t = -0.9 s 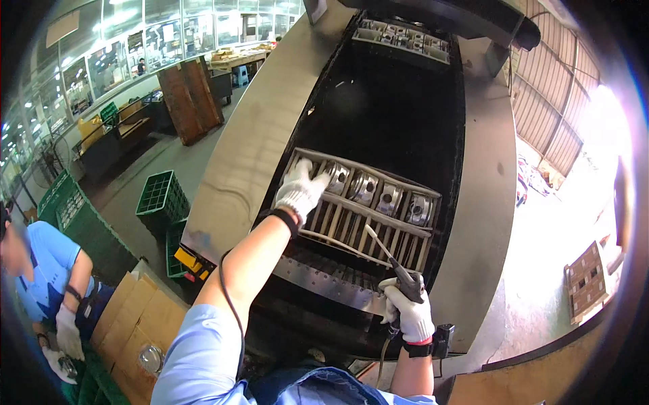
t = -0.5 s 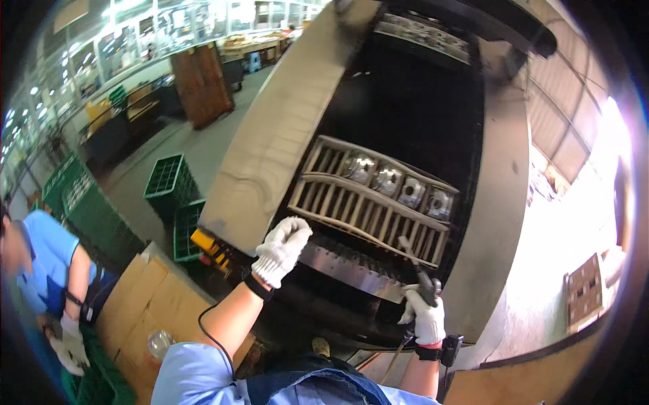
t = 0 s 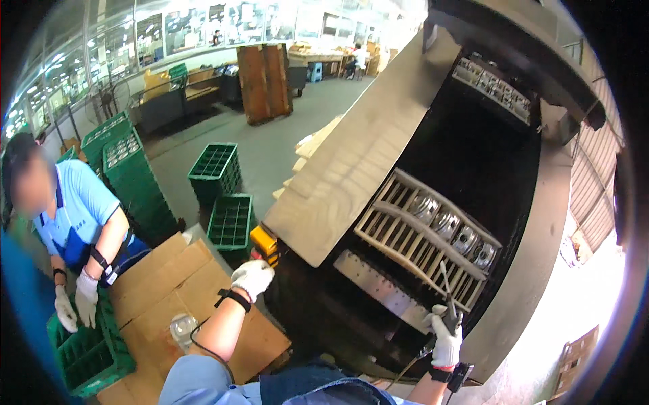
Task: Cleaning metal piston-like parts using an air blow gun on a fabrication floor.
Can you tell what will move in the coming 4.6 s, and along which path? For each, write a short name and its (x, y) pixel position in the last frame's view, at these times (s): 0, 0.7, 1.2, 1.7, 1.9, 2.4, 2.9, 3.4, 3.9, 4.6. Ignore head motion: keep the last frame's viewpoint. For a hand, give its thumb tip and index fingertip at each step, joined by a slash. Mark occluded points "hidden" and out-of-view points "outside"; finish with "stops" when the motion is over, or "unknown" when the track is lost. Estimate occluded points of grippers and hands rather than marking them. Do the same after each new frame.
air blow gun: (450, 312) (470, 342) (465, 314) (397, 303) (375, 306) (444, 304) (472, 338) (431, 303) (425, 323) (485, 345)
silver metal piston: (424, 209) (426, 208) (425, 205) (348, 245) (274, 259) hidden hidden hidden hidden hidden
silver metal piston: (445, 224) (445, 224) (445, 224) (445, 224) (445, 224) (445, 224) (447, 226) (409, 239) (221, 267) hidden
left hand: (273, 272)/(268, 274) (430, 212)/(415, 202) (425, 205)/(422, 198) (343, 253)/(346, 231) (274, 255)/(269, 244) (228, 276)/(207, 254) (446, 231)/(428, 220) (395, 246)/(400, 226) (231, 275)/(219, 265) (468, 259)/(463, 237)
right hand: (439, 318)/(441, 311) (457, 340)/(453, 345) (450, 318)/(446, 317) (379, 314)/(376, 312) (354, 322)/(351, 321) (428, 314)/(424, 313) (459, 337)/(456, 335) (416, 309)/(411, 307) (415, 328)/(412, 327) (472, 344)/(469, 343)

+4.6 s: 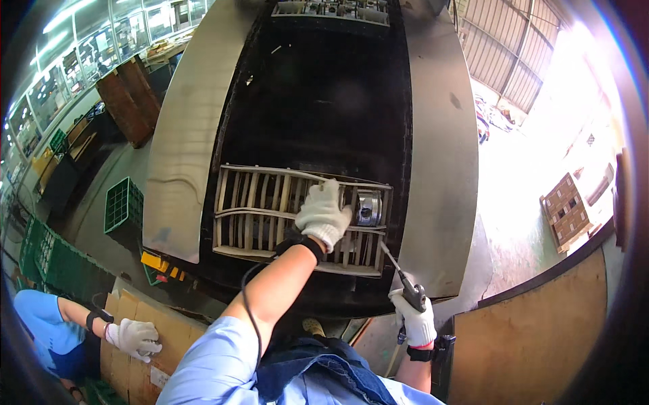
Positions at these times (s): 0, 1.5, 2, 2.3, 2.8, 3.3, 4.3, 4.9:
air blow gun: (412, 294) (438, 273) (441, 294) (421, 286) (251, 296) (223, 286) (234, 282) (285, 292)
silver metal piston: (369, 208) (369, 208) (380, 216) (328, 225) (189, 284) (192, 279) (184, 280) (174, 302)
left hand: (347, 209)/(330, 188) (156, 296)/(141, 280) (394, 239)/(382, 209) (320, 225)/(318, 203) (173, 286)/(189, 264) (184, 283)/(192, 263) (176, 284)/(186, 265) (170, 313)/(172, 280)
right hand: (394, 299)/(391, 298) (418, 276)/(415, 276) (425, 293)/(424, 290) (401, 290)/(395, 290) (242, 318)/(245, 320) (217, 304)/(223, 301) (226, 303)/(236, 306) (277, 313)/(278, 314)

